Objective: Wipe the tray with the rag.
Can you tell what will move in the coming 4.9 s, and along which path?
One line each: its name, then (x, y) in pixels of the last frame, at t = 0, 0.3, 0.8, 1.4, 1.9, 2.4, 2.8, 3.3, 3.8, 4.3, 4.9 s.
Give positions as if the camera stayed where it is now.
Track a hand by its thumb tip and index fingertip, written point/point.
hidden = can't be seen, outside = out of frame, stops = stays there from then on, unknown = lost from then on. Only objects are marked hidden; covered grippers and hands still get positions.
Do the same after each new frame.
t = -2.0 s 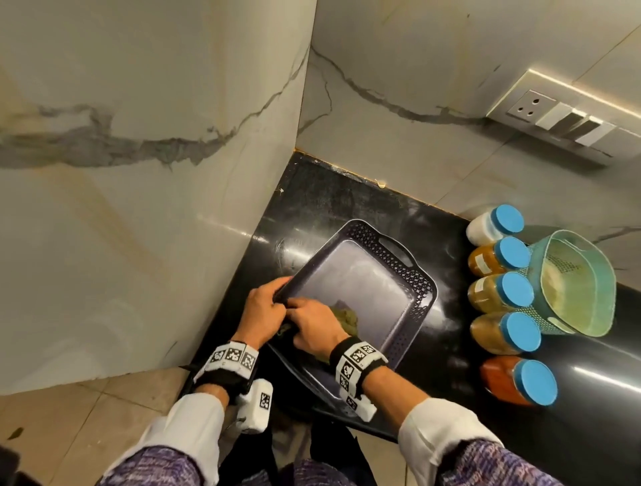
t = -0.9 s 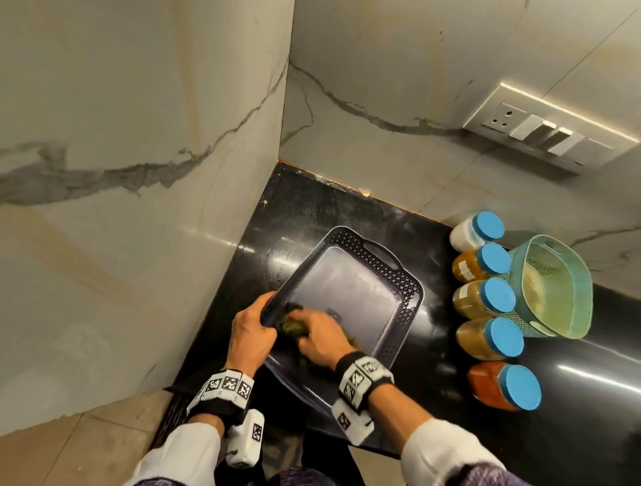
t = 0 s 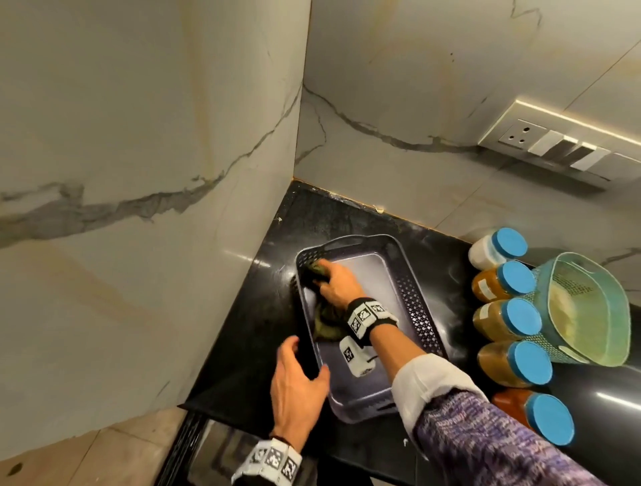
dark purple plastic tray: (369, 326) (358, 342) (360, 319) (349, 290) (360, 287) (358, 289) (368, 286) (366, 280) (358, 266) (381, 252) (385, 256)
olive green rag: (324, 306) (329, 368) (323, 300) (413, 314) (422, 333) (432, 334) (433, 332) (426, 318) (370, 338) (383, 318) (380, 320)
left hand: (325, 365)/(299, 335) (287, 310)/(293, 282) (281, 312)/(295, 280) (273, 298)/(274, 299) (288, 304)/(299, 292) (289, 331)/(296, 303) (301, 338)/(308, 337) (298, 333)/(302, 330) (298, 327)/(310, 319) (325, 324)/(318, 312) (353, 243)/(363, 215)
right hand: (322, 289)/(311, 269) (305, 368)/(281, 350) (329, 283)/(324, 265) (404, 293)/(410, 290) (401, 345)/(400, 326) (405, 349)/(406, 324) (398, 335)/(395, 312) (404, 332)/(402, 309) (329, 361)/(326, 335) (352, 351)/(342, 318) (343, 365)/(341, 340)

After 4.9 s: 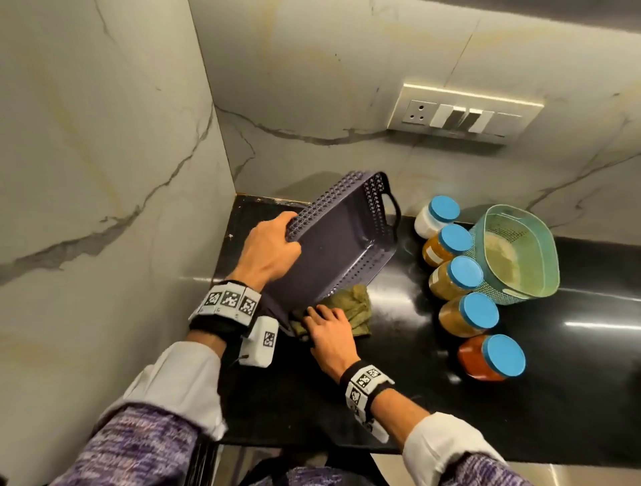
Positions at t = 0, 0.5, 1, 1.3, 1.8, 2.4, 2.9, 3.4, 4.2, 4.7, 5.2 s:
dark purple plastic tray: (329, 248) (279, 268) (282, 268) (298, 276) (303, 276) (319, 292) (313, 294) (309, 296) (303, 289) (322, 294) (328, 302)
olive green rag: (343, 308) (353, 316) (352, 307) (319, 352) (369, 304) (387, 298) (398, 306) (328, 342) (324, 333) (368, 308) (319, 357)
left hand: (290, 244)/(296, 215) (249, 337)/(238, 315) (252, 333)/(246, 315) (257, 332)/(247, 315) (258, 262)/(230, 233) (249, 304)/(249, 300) (245, 334)/(249, 325) (243, 334)/(248, 329) (247, 318)/(227, 311) (262, 318)/(260, 311) (268, 333)/(262, 329)
right hand: (317, 359)/(310, 336) (316, 340)/(318, 323) (330, 341)/(325, 326) (276, 389)/(272, 353) (349, 351)/(343, 348) (371, 335)/(373, 330) (370, 339)/(369, 339) (294, 374)/(294, 365) (304, 379)/(298, 367) (356, 345)/(359, 347) (285, 349)/(293, 353)

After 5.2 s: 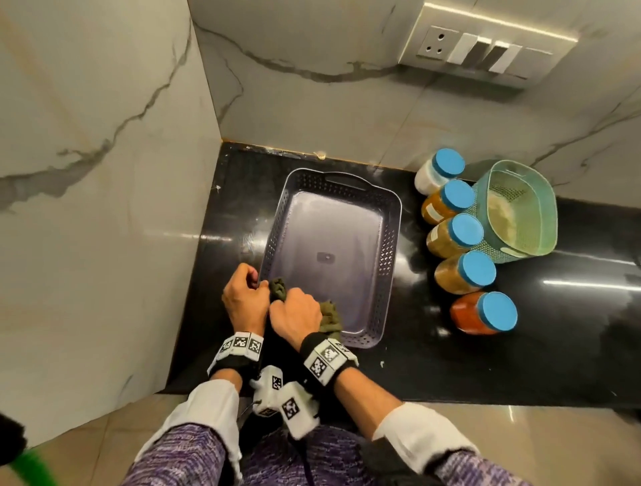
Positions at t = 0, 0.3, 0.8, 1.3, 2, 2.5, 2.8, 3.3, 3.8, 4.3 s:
dark purple plastic tray: (329, 258) (312, 244) (309, 253) (316, 275) (319, 280) (313, 275) (297, 269) (282, 231) (281, 223) (281, 223)
olive green rag: (317, 313) (318, 298) (284, 292) (333, 319) (262, 270) (314, 221) (298, 271) (361, 269) (455, 279) (586, 185)
left hand: (263, 289)/(257, 285) (256, 295)/(249, 297) (258, 306)/(254, 309) (233, 268)/(232, 274) (233, 276)/(231, 286) (258, 288)/(240, 290) (238, 288)/(233, 289) (247, 265)/(241, 268) (425, 266)/(415, 274) (543, 252)/(547, 244)
right hand: (282, 305)/(289, 309) (331, 307)/(337, 302) (283, 300)/(290, 302) (338, 320)/(344, 315) (265, 265)/(265, 267) (314, 239)/(311, 225) (269, 295)/(253, 282) (387, 232)/(369, 233) (460, 268)/(460, 259) (573, 191)/(592, 175)

